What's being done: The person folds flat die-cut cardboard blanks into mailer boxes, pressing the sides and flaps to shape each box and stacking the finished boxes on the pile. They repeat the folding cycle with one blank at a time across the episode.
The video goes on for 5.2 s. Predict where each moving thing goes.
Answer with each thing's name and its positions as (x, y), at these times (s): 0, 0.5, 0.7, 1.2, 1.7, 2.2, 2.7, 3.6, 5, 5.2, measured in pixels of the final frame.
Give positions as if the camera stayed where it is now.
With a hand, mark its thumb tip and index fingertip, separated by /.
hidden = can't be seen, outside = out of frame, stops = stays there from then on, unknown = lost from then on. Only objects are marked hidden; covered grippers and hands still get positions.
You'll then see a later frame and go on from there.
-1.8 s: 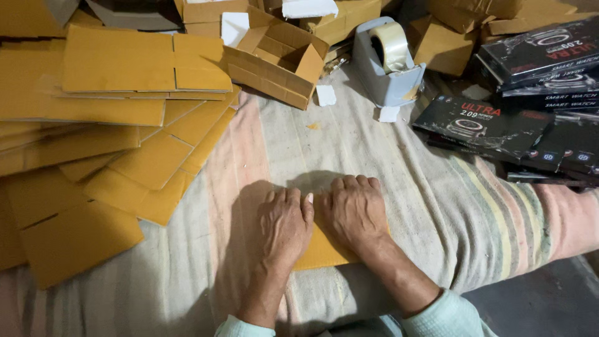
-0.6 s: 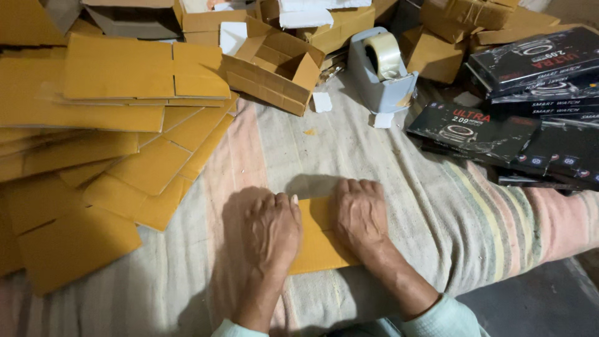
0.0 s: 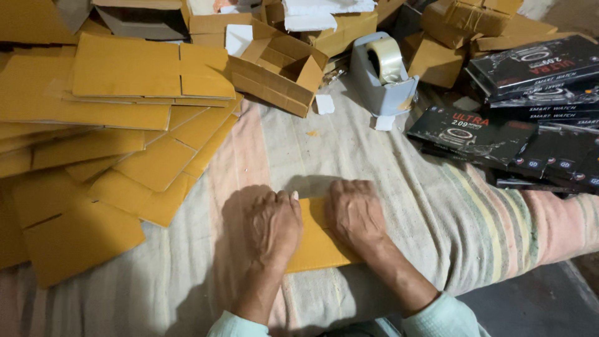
yellow cardboard box: (318, 234) (321, 231) (324, 231) stops
left hand: (295, 199)/(288, 204) (299, 196)/(293, 202) (307, 209)/(301, 195) (318, 273)/(304, 214) (311, 280)/(294, 222) (319, 280)/(314, 219) (324, 278)/(309, 217) (318, 211)/(299, 192) (319, 208)/(309, 192) (309, 203)/(303, 202)
right hand: (327, 201)/(335, 197) (330, 192)/(340, 193) (331, 200)/(336, 194) (321, 271)/(331, 206) (354, 258)/(340, 209) (337, 256)/(326, 214) (352, 262)/(340, 209) (332, 209)/(341, 187) (332, 212)/(334, 186) (336, 203)/(342, 190)

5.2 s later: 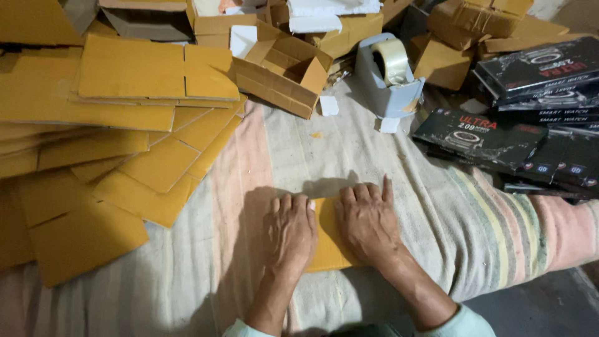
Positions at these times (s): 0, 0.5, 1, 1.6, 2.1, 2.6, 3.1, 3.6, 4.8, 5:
yellow cardboard box: (329, 233) (330, 235) (335, 238) (340, 236) (341, 224) hidden hidden hidden hidden hidden
yellow cardboard box blank: (157, 69) (157, 69) (157, 69) (157, 69) (157, 69) (157, 69) (157, 69) (160, 73) (184, 190) (189, 191)
stack of flat yellow cardboard blanks: hidden hidden hidden hidden hidden hidden hidden (160, 88) (179, 182) (183, 183)
left hand: (313, 204)/(307, 203) (310, 204)/(304, 206) (311, 214)/(271, 192) (280, 225)/(283, 210) (270, 220)/(283, 206) (255, 216)/(253, 199) (235, 154)/(239, 149) (190, 91)/(202, 99) (203, 227)/(199, 224) (209, 224)/(201, 224)
right hand: (340, 204)/(346, 191) (329, 198)/(342, 197) (347, 200)/(357, 198) (389, 227)/(393, 204) (394, 204)/(393, 192) (274, 273)/(263, 252) (337, 239)/(341, 235) (331, 257)/(331, 243) (327, 250)/(328, 238) (330, 220)/(328, 204)

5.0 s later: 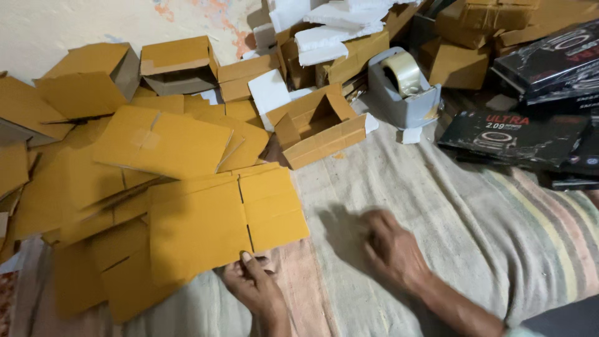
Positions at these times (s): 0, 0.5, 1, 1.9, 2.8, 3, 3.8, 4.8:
yellow cardboard box blank: (227, 225) (241, 214) (243, 219) (245, 217) (244, 214) (255, 213) (346, 232) (365, 242)
open brown cardboard box: (316, 126) (316, 126) (330, 142) (364, 161) outside stops
left hand: (249, 253)/(242, 254) (254, 246)/(259, 248) (256, 253)/(253, 249) (259, 252)/(252, 247) (266, 242)/(269, 239) (269, 237)/(272, 238) (250, 258)/(265, 237) (301, 245)/(286, 198)
right hand: (364, 238)/(360, 222) (352, 146)/(346, 136) (376, 173)/(373, 162) (407, 182)/(393, 186) (353, 149)/(359, 118) (352, 218)/(354, 200) (442, 211)/(416, 201) (418, 212)/(405, 170)

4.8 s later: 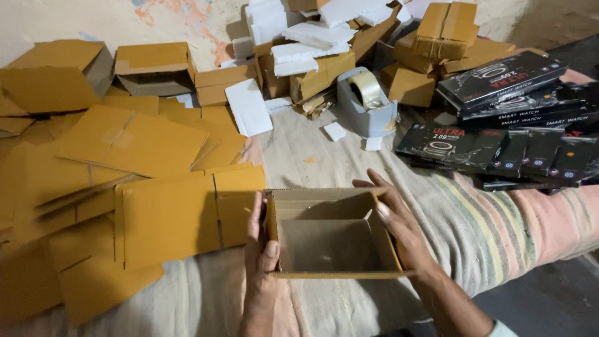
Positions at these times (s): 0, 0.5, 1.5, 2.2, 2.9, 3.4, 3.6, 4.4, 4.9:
yellow cardboard box blank: (332, 234) (331, 247) (333, 251) (333, 242) (329, 245) (327, 250) (325, 251) (323, 251) (329, 245)
left hand: (273, 244)/(260, 200) (280, 248)/(283, 231) (280, 245)/(278, 218) (278, 240)/(278, 214) (332, 226)/(315, 198) (341, 218)/(332, 196) (333, 219)/(325, 216) (311, 227)/(302, 216) (317, 227)/(309, 210)
right hand: (379, 212)/(369, 176) (380, 212)/(358, 210) (373, 233)/(362, 202) (289, 258)/(290, 213) (348, 224)/(352, 190) (353, 230)/(350, 192) (353, 230)/(350, 193) (360, 230)/(352, 192) (347, 229)/(336, 192)

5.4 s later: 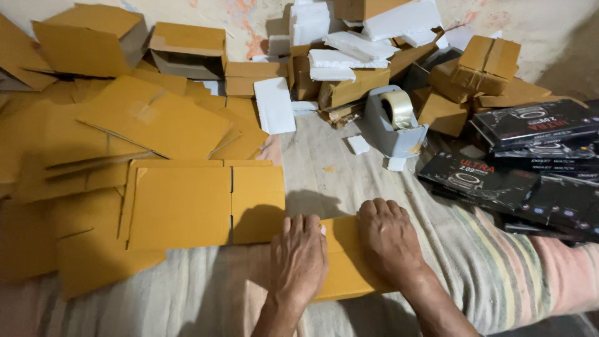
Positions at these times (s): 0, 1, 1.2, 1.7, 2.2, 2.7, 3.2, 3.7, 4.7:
left hand: (320, 235)/(314, 230) (328, 232)/(316, 232) (326, 231)/(315, 222) (350, 310)/(329, 236) (308, 304)/(296, 247) (316, 284)/(303, 240) (328, 283)/(310, 236) (327, 289)/(311, 241) (327, 273)/(321, 235)
right hand: (362, 233)/(366, 219) (346, 230)/(358, 220) (344, 246)/(352, 209) (338, 290)/(350, 225) (376, 289)/(385, 226) (364, 292)/(373, 230) (353, 285)/(356, 230) (351, 286)/(353, 233) (345, 268)/(338, 232)

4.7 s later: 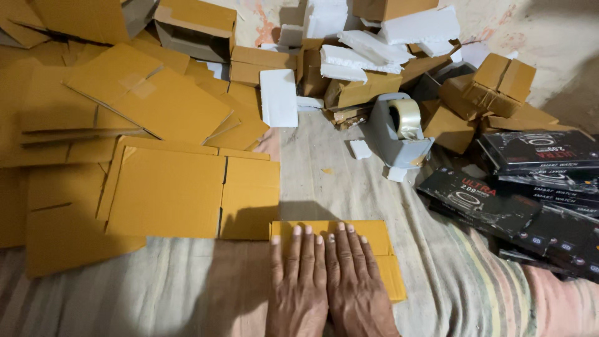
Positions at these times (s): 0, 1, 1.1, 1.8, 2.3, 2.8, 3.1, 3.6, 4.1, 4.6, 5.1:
yellow cardboard box blank: (334, 261) (329, 260) (330, 258) (333, 256) (334, 260) (333, 261) (334, 262) (330, 262) (329, 265) (329, 258) (333, 289)
left hand: (317, 274)/(315, 236) (288, 283)/(283, 240) (309, 280)/(301, 240) (324, 250)/(318, 217) (322, 220)/(301, 218) (321, 223)/(311, 224) (322, 227)/(312, 229) (314, 222)/(301, 229) (332, 261)/(314, 213) (286, 245)/(279, 229) (295, 281)/(280, 230)
right hand: (336, 272)/(334, 235) (366, 278)/(376, 231) (352, 276)/(357, 231) (343, 263)/(342, 223) (340, 225)/(355, 226) (341, 224)/(351, 224) (338, 225)/(350, 226) (345, 224)/(355, 221) (338, 323)/(340, 230) (377, 249)/(386, 239) (375, 270)/(382, 241)

